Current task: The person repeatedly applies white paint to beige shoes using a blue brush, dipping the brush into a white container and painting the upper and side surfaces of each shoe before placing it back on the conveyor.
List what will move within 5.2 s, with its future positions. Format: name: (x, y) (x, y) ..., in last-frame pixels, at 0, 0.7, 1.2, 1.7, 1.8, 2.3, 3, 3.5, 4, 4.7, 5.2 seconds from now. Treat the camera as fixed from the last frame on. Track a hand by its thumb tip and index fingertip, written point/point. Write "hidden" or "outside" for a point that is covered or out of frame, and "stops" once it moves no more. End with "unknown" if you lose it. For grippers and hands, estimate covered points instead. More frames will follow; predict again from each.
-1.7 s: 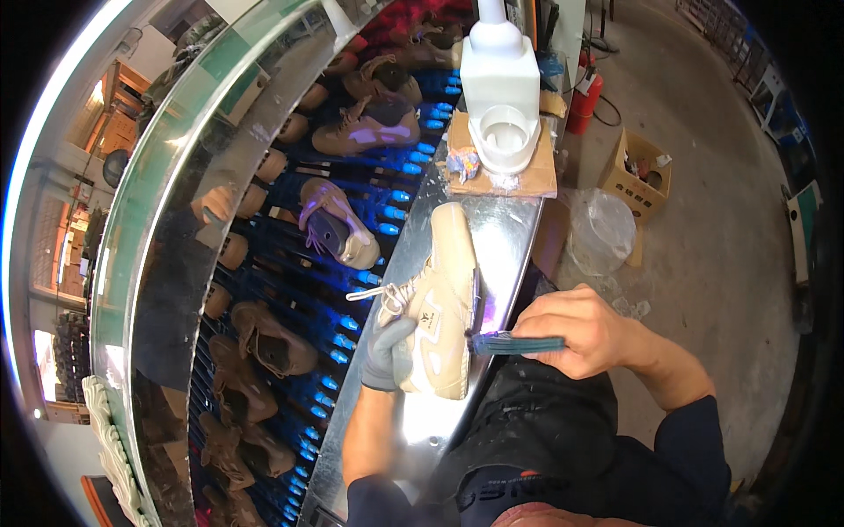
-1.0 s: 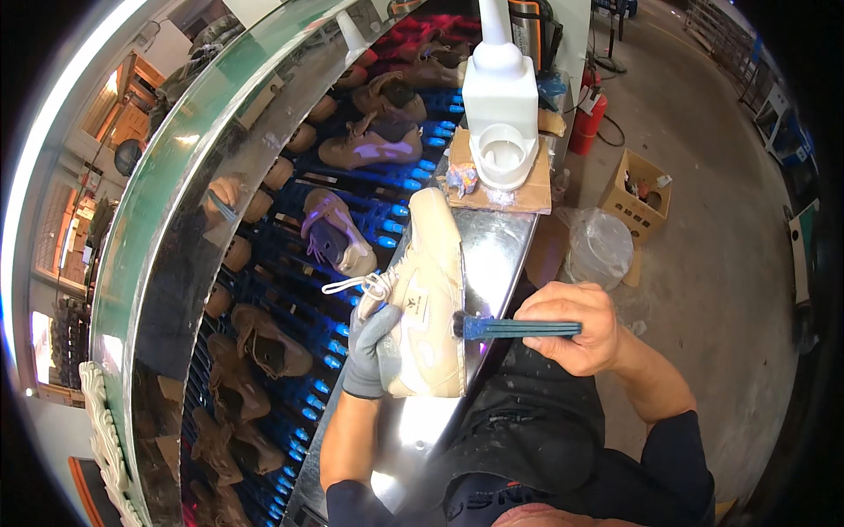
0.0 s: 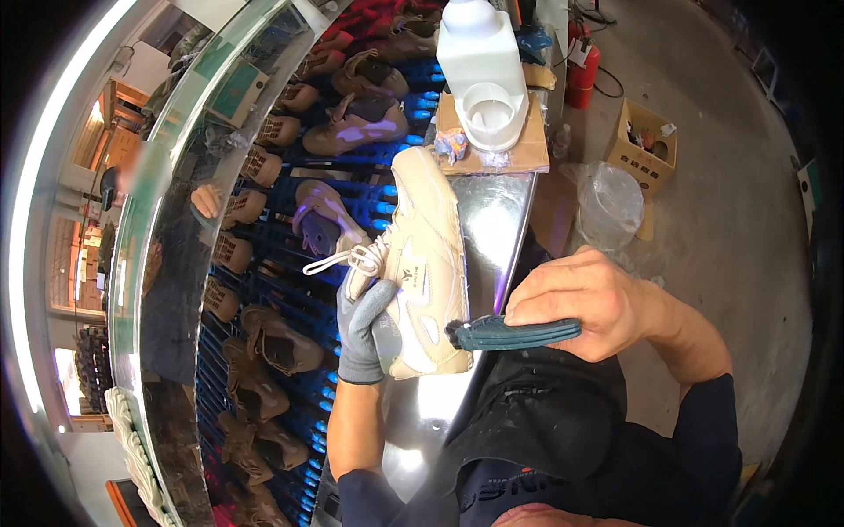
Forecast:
blue brush: (512, 335) (527, 304) (514, 294) (519, 276) (518, 274) (510, 264) (527, 225) (477, 191) (478, 337) (490, 208) (492, 205)
beige sneaker: (419, 270) (416, 253) (408, 250) (398, 229) (399, 226) (396, 215) (409, 239) (410, 285) (403, 285) (279, 301) (265, 313)
left hand: (389, 289)/(391, 238) (376, 244)/(389, 217) (357, 244)/(363, 211) (331, 216)/(354, 192) (331, 210)/(357, 187) (330, 195)/(368, 180) (339, 242)/(379, 212) (380, 259)/(410, 233) (366, 291)/(386, 263) (262, 289)/(261, 280) (278, 295)/(249, 279)
right hand: (532, 335)/(517, 320) (543, 308)/(530, 291) (534, 298)/(517, 281) (545, 269)/(525, 253) (545, 269)/(528, 252) (547, 258)/(537, 252) (537, 247)/(524, 222) (486, 211)/(479, 177) (493, 345)/(479, 324) (501, 204)/(498, 213) (502, 199)/(499, 207)

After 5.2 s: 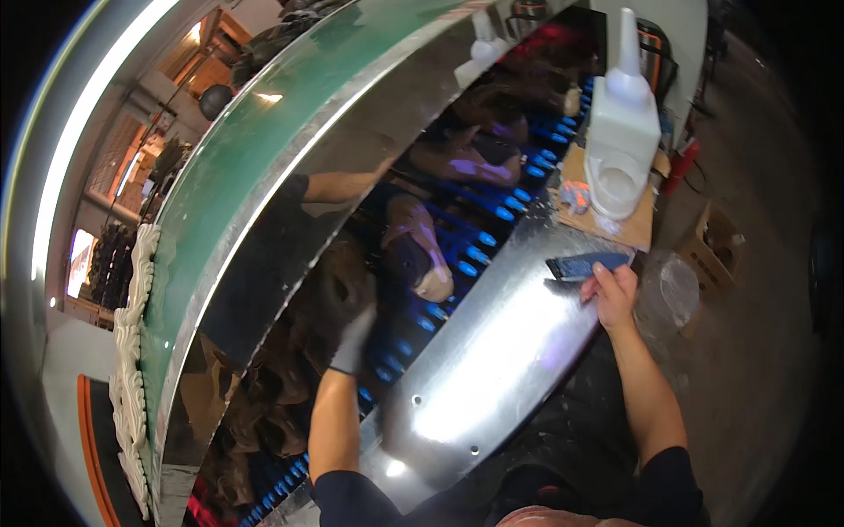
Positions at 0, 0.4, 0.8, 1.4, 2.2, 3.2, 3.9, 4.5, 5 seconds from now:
blue brush: (585, 266) (592, 253) (581, 252) (685, 335) (552, 207) (630, 250) (623, 253) (592, 261) (593, 272)
beige sneaker: (467, 158) (467, 158) (467, 158) (467, 158) (467, 158) (467, 158) (467, 158) (453, 177) (443, 194)
left hand: (363, 280)/(338, 254) (482, 348)/(474, 336) (490, 339)/(481, 324) (499, 344)/(497, 336) (504, 351)/(489, 329) (501, 341)/(488, 321) (506, 339)/(496, 321) (469, 137)/(417, 135) (454, 167)/(419, 172)
right hand: (597, 265)/(590, 270) (598, 248)/(589, 258) (588, 248)/(584, 254) (700, 342)/(693, 336) (556, 205)/(561, 199) (654, 257)/(640, 261) (638, 255)/(630, 256) (598, 263)/(592, 268) (598, 276)/(593, 277)

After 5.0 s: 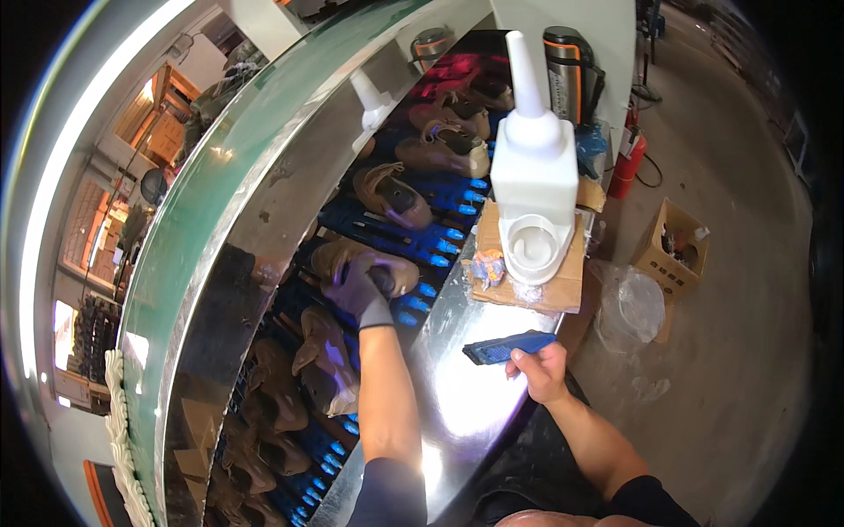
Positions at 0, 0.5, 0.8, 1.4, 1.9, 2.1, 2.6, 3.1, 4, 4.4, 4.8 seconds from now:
blue brush: (508, 348) (530, 318) (552, 314) (565, 286) (544, 228) (543, 227) (580, 230) (513, 377) (499, 402) (503, 403) (498, 418)
beige sneaker: (365, 270) (389, 392) (400, 468) (390, 423) (413, 438) (421, 435) (434, 428) stops
left hand: (359, 256)/(332, 262) (365, 403)/(352, 363) (376, 475)/(377, 439) (425, 438)/(382, 361) (464, 471)/(419, 414) (460, 465)/(429, 423) (426, 457)/(412, 441) (408, 460)/(405, 428) (404, 467)/(403, 441) (407, 459)/(405, 432) (415, 455)/(412, 427)
right hand: (512, 352)/(509, 352) (541, 317)/(533, 321) (566, 311)/(558, 314) (573, 286)/(568, 283) (546, 237)/(556, 226) (546, 234)/(554, 226) (590, 233)/(582, 237) (519, 385)/(516, 379) (513, 406)/(501, 393) (506, 413)/(506, 396) (503, 425)/(499, 410)

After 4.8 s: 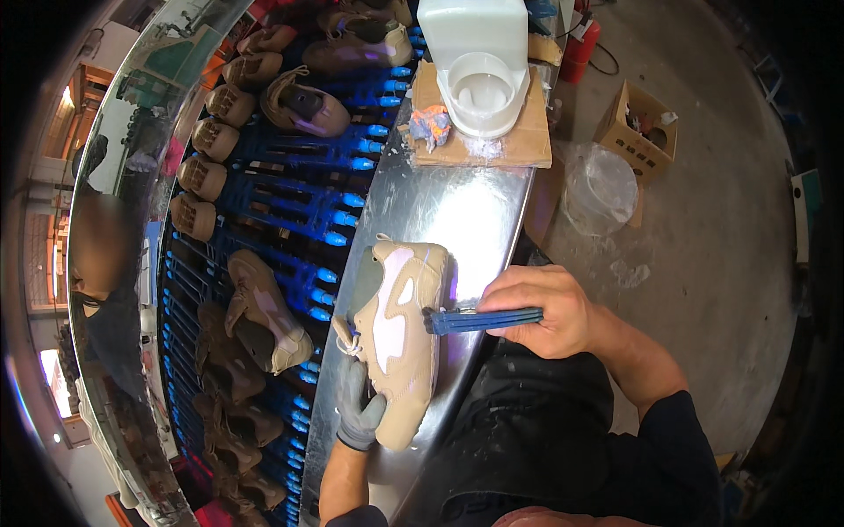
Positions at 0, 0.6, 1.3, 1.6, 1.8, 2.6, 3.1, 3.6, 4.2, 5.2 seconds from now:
blue brush: (483, 319) (487, 313) (481, 333) (478, 352) (475, 364) (508, 333) (518, 286) (525, 339) (566, 373) (585, 350)
beige sneaker: (400, 340) (403, 317) (403, 316) (405, 312) (406, 312) (414, 316) (418, 311) (422, 309) (426, 290) (466, 240)
left hand: (391, 382)/(380, 349) (399, 355)/(381, 320) (401, 359)/(391, 337) (402, 355)/(389, 347) (407, 358)/(392, 338) (451, 351)/(411, 320) (438, 358)/(417, 323) (439, 352)/(419, 310) (459, 340)/(435, 265) (469, 293)/(480, 194)
right hand: (491, 328)/(482, 309) (497, 324)/(487, 323) (492, 345)/(488, 327) (490, 360)/(481, 344) (488, 374)/(478, 357) (520, 337)/(512, 321) (534, 299)/(528, 291) (540, 353)/(535, 337) (564, 381)/(575, 372) (628, 348)/(604, 346)

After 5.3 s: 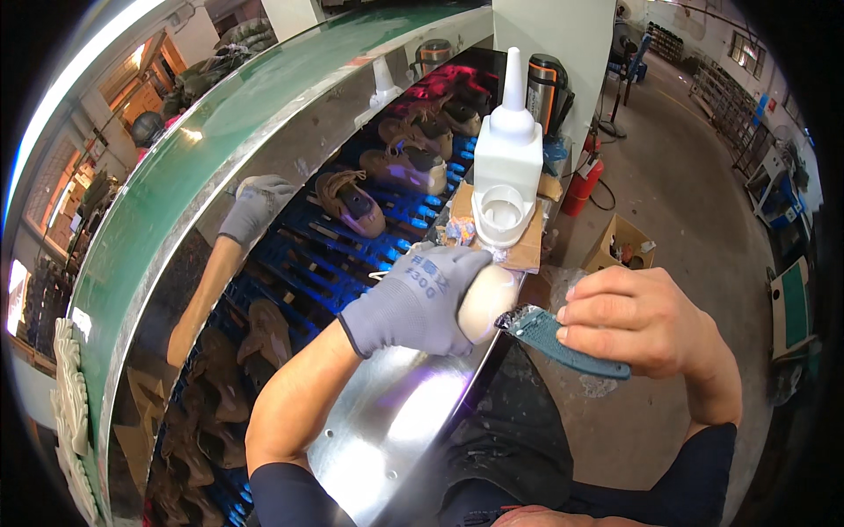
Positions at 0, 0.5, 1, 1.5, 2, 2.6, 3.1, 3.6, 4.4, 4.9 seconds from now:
blue brush: (559, 343) (554, 225) (510, 204) (523, 207) (502, 300) (503, 298) (498, 348) (502, 326) (478, 371) (473, 357)
beige sneaker: (477, 296) (393, 298) (428, 334) (406, 350) (412, 366) (414, 368) (417, 366) (414, 354) stops
left hand: (471, 337)/(490, 266) (408, 332)/(387, 284) (405, 362)/(409, 315) (376, 373)/(396, 332) (375, 389)/(403, 344) (376, 390)/(414, 351) (382, 385)/(411, 343) (384, 368)/(408, 330) (389, 367)/(404, 329) (392, 364)/(407, 326)
right hand: (584, 343)/(570, 330) (556, 232)/(554, 226) (513, 211)/(518, 203) (542, 200)/(538, 204) (515, 300)/(507, 298) (511, 309)/(508, 299) (506, 359)/(499, 335) (505, 339)/(504, 325) (500, 373)/(483, 362) (503, 363)/(481, 350)

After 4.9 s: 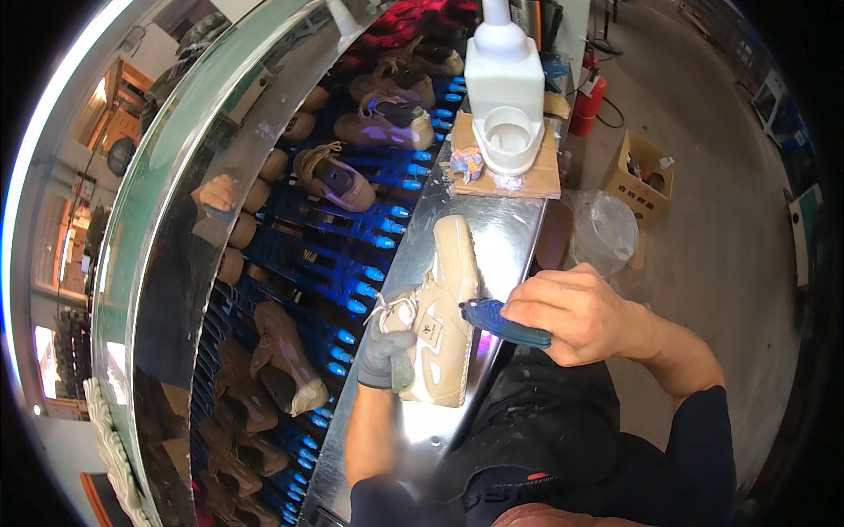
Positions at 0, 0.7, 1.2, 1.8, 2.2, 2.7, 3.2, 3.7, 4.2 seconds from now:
blue brush: (504, 323) (511, 302) (533, 303) (526, 313) (518, 332) (515, 344) (509, 288) stops
beige sneaker: (438, 316) (430, 302) (433, 298) (431, 296) (422, 294) (416, 291) (419, 278) (420, 283) (413, 281)
left hand: (413, 339)/(424, 290) (395, 313)/(419, 262) (396, 319)/(405, 268) (393, 314)/(401, 262) (385, 310)/(392, 260) (380, 306)/(384, 257) (384, 270)/(403, 233) (384, 277)/(393, 243) (373, 272)/(387, 239)
right hand: (541, 325)/(512, 314) (521, 311)/(514, 293) (540, 312)/(537, 291) (535, 325)/(532, 306) (527, 344)/(523, 324) (528, 342)/(519, 330) (524, 299)/(514, 275) (525, 297)/(516, 281) (523, 299)/(510, 285)

